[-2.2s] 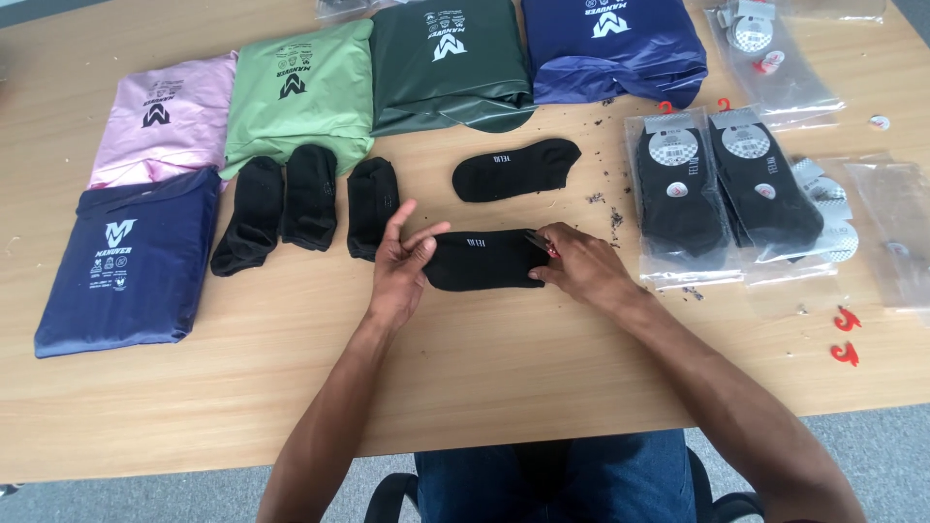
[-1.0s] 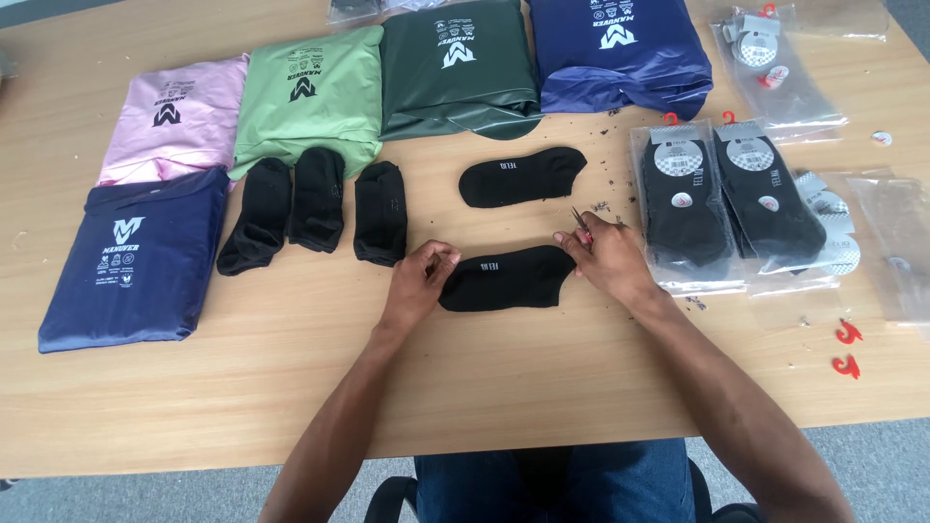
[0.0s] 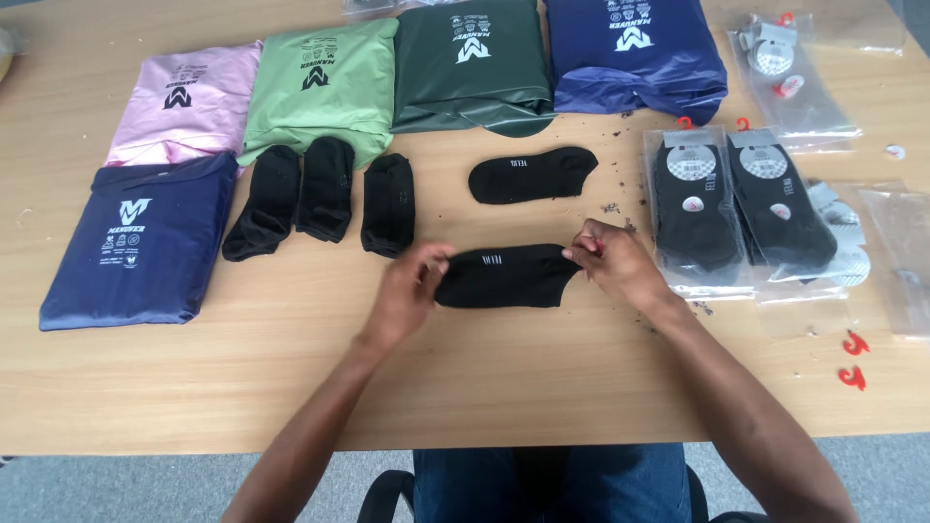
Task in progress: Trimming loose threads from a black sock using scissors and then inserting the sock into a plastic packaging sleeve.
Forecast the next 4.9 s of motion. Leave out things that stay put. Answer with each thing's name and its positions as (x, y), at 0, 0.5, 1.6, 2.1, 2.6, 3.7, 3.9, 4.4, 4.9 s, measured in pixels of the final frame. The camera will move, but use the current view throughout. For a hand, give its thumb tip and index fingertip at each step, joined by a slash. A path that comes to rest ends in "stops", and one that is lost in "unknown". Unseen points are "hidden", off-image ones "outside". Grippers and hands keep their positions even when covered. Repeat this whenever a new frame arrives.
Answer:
black ankle sock: (506, 276) (512, 280) (497, 281) (496, 283) (495, 282) (494, 284) (491, 285) (492, 285) (501, 308)
red thread snips: (589, 243) (565, 257) (568, 276) (575, 283) (602, 273) (599, 268) (587, 272) (598, 299) (613, 337)
left hand: (442, 264)/(448, 250) (485, 311)/(489, 275) (541, 285)/(557, 252) (547, 299)/(546, 254) (557, 295)/(558, 251) (558, 301)/(542, 289) (543, 281)/(532, 285) (553, 304)/(541, 298) (558, 367)/(559, 330)
right hand: (569, 253)/(594, 257) (554, 261)/(563, 258) (553, 295)/(564, 259) (555, 298)/(572, 267) (586, 269)/(590, 269) (587, 266)/(597, 275) (585, 282)/(593, 260) (603, 309)/(599, 288) (617, 357)/(616, 319)

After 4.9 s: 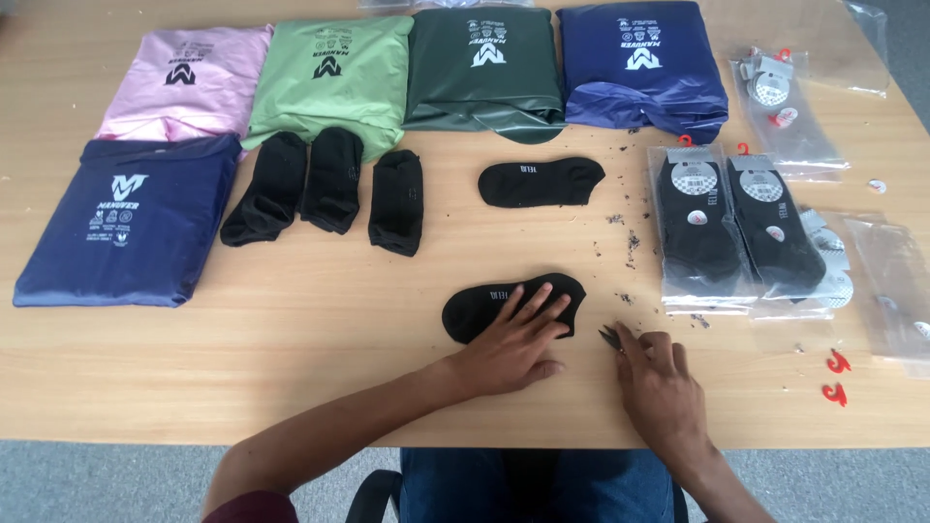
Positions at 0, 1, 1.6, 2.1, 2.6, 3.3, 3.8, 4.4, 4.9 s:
black ankle sock: (539, 183) (539, 183) (539, 183) (549, 179) (546, 155) (556, 126) (553, 119) (558, 165) (550, 143)
red thread snips: (616, 343) (637, 356) stops
left hand: (563, 369)/(565, 333) (519, 367)/(523, 316) (498, 226)/(505, 206) (501, 187)/(504, 180) (552, 112)/(559, 114) (595, 93)/(588, 90) (580, 64)/(578, 55) (600, 109)/(600, 105) (576, 101)/(576, 91)
right hand: (618, 363)/(619, 326) (531, 345)/(549, 301) (582, 269)/(568, 260) (584, 202)/(579, 194) (584, 190)/(573, 149) (601, 186)/(599, 150) (575, 216)/(569, 218) (539, 187)/(561, 196) (581, 214)/(575, 146)

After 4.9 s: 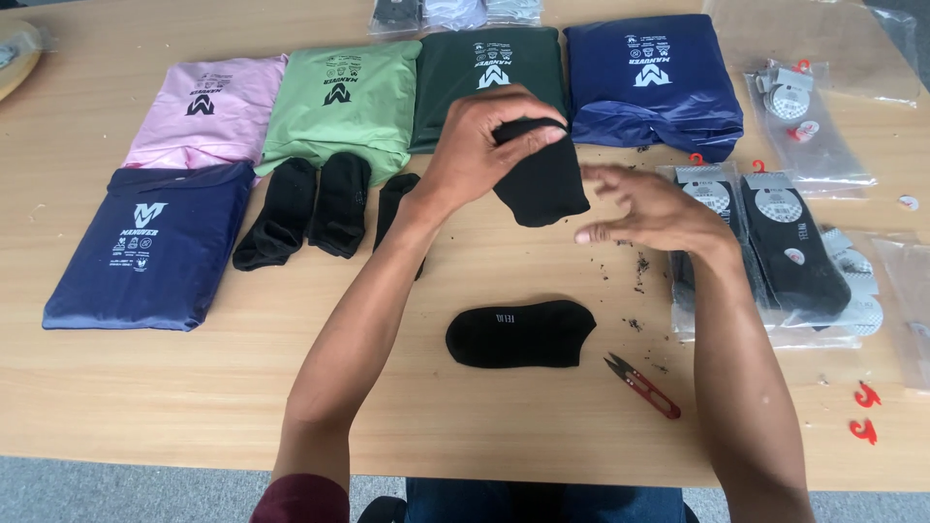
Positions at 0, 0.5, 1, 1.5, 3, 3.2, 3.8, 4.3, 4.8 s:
black ankle sock: (541, 174) (544, 155) (560, 187) (556, 168) (520, 333) (522, 334) (517, 333) (520, 337) (545, 344)
left hand: (564, 134)/(565, 123) (564, 119)/(567, 110) (596, 131)/(596, 122) (568, 120)/(569, 107) (479, 332)/(466, 315) (473, 331)/(466, 318) (466, 331)/(458, 311) (470, 332)/(459, 322) (552, 312)/(558, 291)
right hand: (579, 241)/(574, 171) (604, 216)/(594, 205) (534, 226)/(556, 219) (581, 203)/(579, 229) (581, 304)/(581, 292) (574, 304)/(574, 294) (577, 310)/(575, 298) (574, 312)/(575, 304) (545, 317)/(545, 278)

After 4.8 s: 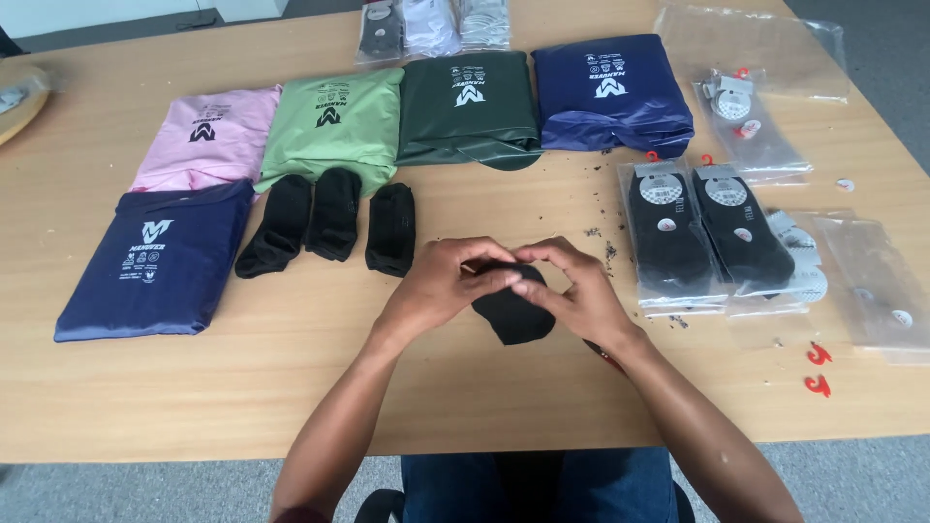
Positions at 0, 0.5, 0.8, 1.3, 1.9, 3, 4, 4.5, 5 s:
black ankle sock: (514, 307) (516, 283) (529, 292) (520, 297) (496, 267) (541, 249) (537, 238) (534, 238) (509, 228)
white cardboard sock label: (798, 245) (798, 245) (798, 245) (798, 245) (798, 245) (707, 167) (566, 159) (590, 155) (532, 203)
left hand: (518, 278)/(523, 262) (496, 242)/(500, 244) (522, 261)/(514, 256) (520, 253)/(523, 247) (487, 226)/(488, 217) (557, 207)/(556, 200) (535, 200)/(541, 197) (527, 186)/(537, 188) (509, 172)/(515, 166)
right hand: (515, 289)/(513, 254) (536, 247)/(536, 242) (550, 249)/(546, 249) (555, 241)/(548, 257) (832, 248)/(821, 245) (745, 142)/(754, 133) (590, 137)/(581, 122) (624, 138)/(612, 118) (549, 187)/(540, 156)

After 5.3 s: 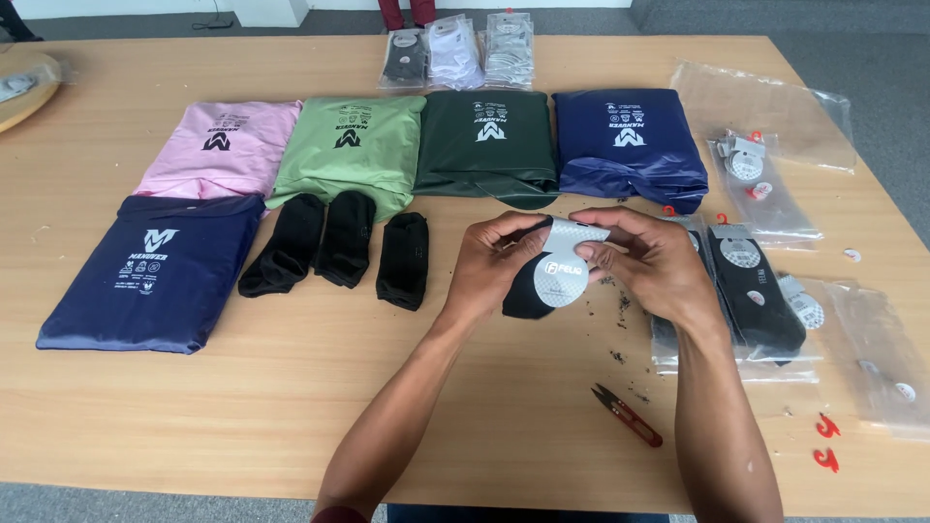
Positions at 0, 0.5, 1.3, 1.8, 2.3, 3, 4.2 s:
black ankle sock: (533, 282) (545, 283) (570, 268) (542, 246) (499, 221) (530, 276) (473, 264)
white cardboard sock label: (565, 263) (566, 258) (579, 236) (544, 213) (480, 184) (526, 228) (482, 224)
clear plastic sleeve: (876, 353) (876, 353) (876, 353) (876, 353) (888, 364) (886, 256) (542, 297)
small round white sticker: (905, 391) (905, 391) (905, 391) (905, 391) (905, 391) (837, 312) (506, 344)
left hand: (550, 231)/(553, 217) (548, 231)/(552, 220) (575, 246)/(561, 232) (537, 216)/(530, 200) (481, 196)/(473, 169) (522, 241)/(530, 218) (475, 230)/(473, 222)
right hand: (581, 250)/(573, 217) (583, 260)/(575, 221) (582, 228)/(582, 195) (651, 195)/(648, 169) (880, 351)/(912, 365) (900, 254)/(920, 239) (550, 281)/(566, 245)

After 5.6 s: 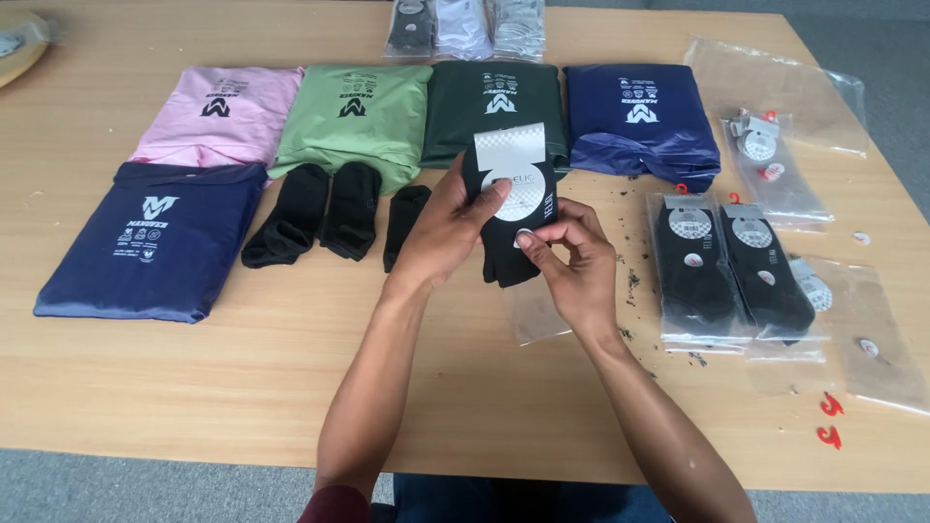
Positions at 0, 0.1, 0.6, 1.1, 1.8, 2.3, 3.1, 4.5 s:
black ankle sock: (511, 215) (507, 214) (534, 243) (550, 273) (627, 300) (563, 328) (614, 365) (600, 425)
white cardboard sock label: (511, 171) (506, 169) (534, 191) (546, 220) (620, 258) (553, 284) (606, 319) (585, 382)
clear plastic sleeve: (538, 308) (538, 308) (538, 308) (538, 308) (534, 274) (484, 281) (517, 292) (533, 304)
small round white sticker: (523, 238) (517, 237) (528, 253) (556, 283) (639, 310) (575, 335) (625, 374) (609, 426)
left hand: (507, 173)/(508, 155) (501, 172)/(505, 156) (527, 192)/(533, 177) (544, 226)/(537, 215) (541, 334)/(544, 312) (522, 305)/(524, 304) (558, 363)/(547, 353) (563, 375)/(574, 360)
right hand: (523, 241)/(534, 241) (514, 240)/(542, 238) (518, 246)/(526, 245) (550, 243)/(545, 243) (626, 275)/(622, 281) (560, 305)/(554, 302) (597, 328)/(591, 337) (596, 390)/(582, 381)

